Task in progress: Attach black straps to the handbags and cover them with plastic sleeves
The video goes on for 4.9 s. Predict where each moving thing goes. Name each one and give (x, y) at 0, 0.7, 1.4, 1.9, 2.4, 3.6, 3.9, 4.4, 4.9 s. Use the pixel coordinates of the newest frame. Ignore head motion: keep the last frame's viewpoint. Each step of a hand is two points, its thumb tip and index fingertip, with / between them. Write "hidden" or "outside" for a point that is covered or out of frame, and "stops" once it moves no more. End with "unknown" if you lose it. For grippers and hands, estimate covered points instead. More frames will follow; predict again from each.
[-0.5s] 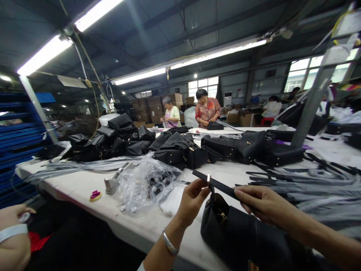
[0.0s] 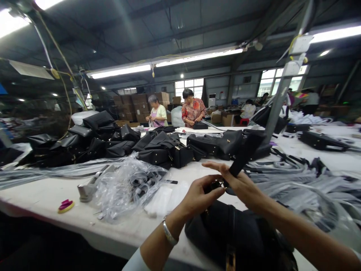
black handbag with gold clasp: (237, 239) (236, 237) (234, 242) (236, 244) (235, 243) (236, 245) (234, 244) (234, 239) (224, 240)
black strap: (240, 160) (277, 185) (247, 186) (241, 187) (295, 176) (218, 198) (211, 193) (199, 194) (196, 182)
left hand: (226, 190)/(227, 178) (232, 193)/(236, 186) (234, 190)/(240, 186) (233, 190)/(234, 181) (232, 193)/(232, 185) (224, 205)/(221, 195) (214, 198)/(212, 192) (164, 197)/(162, 198) (174, 177)/(171, 174)
right hand: (218, 163)/(205, 165) (242, 182)/(234, 176) (247, 180)/(242, 182) (249, 182)/(245, 181) (252, 179)/(248, 174) (219, 192)/(231, 207) (218, 200)/(213, 193) (221, 196)/(216, 192) (192, 194)/(183, 178)

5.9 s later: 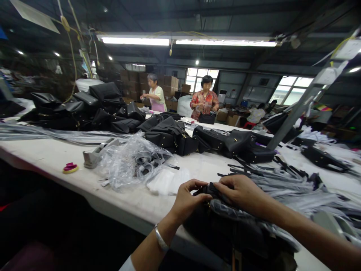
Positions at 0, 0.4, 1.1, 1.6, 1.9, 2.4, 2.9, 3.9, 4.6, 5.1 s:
black handbag with gold clasp: (237, 235) (239, 234) (231, 237) (225, 239) (234, 238) (235, 234) (249, 241) (255, 251) (248, 241) (243, 242)
black strap: (220, 196) (230, 208) (221, 210) (215, 211) (194, 194) (217, 193) (227, 195) (270, 195) (248, 178) (248, 177)
long clear plastic sleeve: (248, 218) (253, 217) (230, 217) (217, 218) (235, 220) (247, 215) (253, 215) (321, 218) (277, 185) (283, 186)
right hand: (214, 184)/(227, 199) (214, 191)/(224, 202) unknown

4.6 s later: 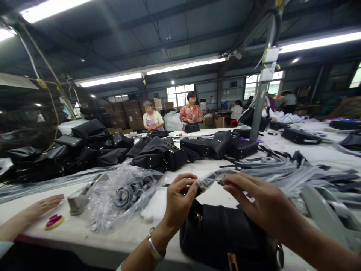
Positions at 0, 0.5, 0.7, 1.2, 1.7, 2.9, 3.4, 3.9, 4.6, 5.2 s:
black handbag with gold clasp: (228, 239) (225, 241) (221, 236) (218, 230) (219, 233) (227, 227) (233, 218) (229, 236) (228, 227) (229, 223)
black strap: (217, 177) (217, 176) (217, 179) (222, 171) (219, 173) (221, 173) (221, 179) (225, 176) (215, 179) (217, 181)
long clear plastic sleeve: (237, 177) (240, 176) (239, 172) (240, 172) (233, 174) (229, 165) (227, 169) (229, 168) (220, 166) (221, 166)
left hand: (198, 183)/(202, 186) (196, 185)/(200, 187) (200, 190)/(202, 186) (202, 186)/(200, 180) (202, 196)/(198, 180) (206, 191)/(214, 205) (215, 210)/(210, 197) (218, 214)/(206, 197) (207, 234)/(205, 226) (208, 234)/(208, 230)
right hand: (225, 188)/(218, 182) (221, 170)/(220, 169) (220, 170)/(222, 168) (220, 168)/(214, 165) (210, 178)/(205, 182) (236, 181)/(227, 178) (211, 204)/(205, 191) (225, 192)/(212, 183) (222, 231)/(216, 220) (221, 227)/(215, 219)

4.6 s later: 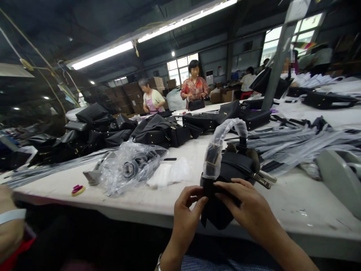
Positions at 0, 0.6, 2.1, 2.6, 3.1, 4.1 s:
black handbag with gold clasp: (227, 190) (227, 188) (224, 189) (230, 194) (269, 197) (287, 201)
black strap: (215, 147) (216, 148) (223, 156) (242, 156) (251, 155) (261, 156)
long clear plastic sleeve: (221, 132) (222, 132) (227, 139) (245, 144) (249, 144) (259, 143)
left hand: (204, 195)/(202, 189) (205, 195)/(205, 192) (206, 189)/(204, 178) (217, 199)/(225, 185) (264, 209)/(258, 198) (281, 195)/(256, 197)
right hand: (219, 193)/(214, 184) (219, 189)/(214, 183) (213, 191)/(218, 181) (230, 198)/(226, 188) (278, 206)/(281, 195) (285, 221)/(288, 209)

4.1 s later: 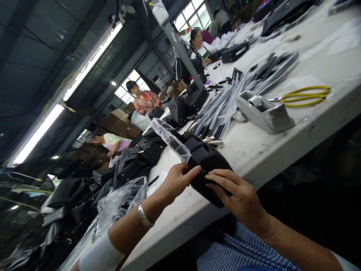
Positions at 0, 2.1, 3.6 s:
black handbag with gold clasp: (209, 167) (205, 174) (195, 175)
left hand: (202, 166)/(196, 177) (199, 179)/(199, 177) (200, 178)/(202, 175)
right hand: (212, 183)/(206, 176) (200, 139)/(201, 136) unknown

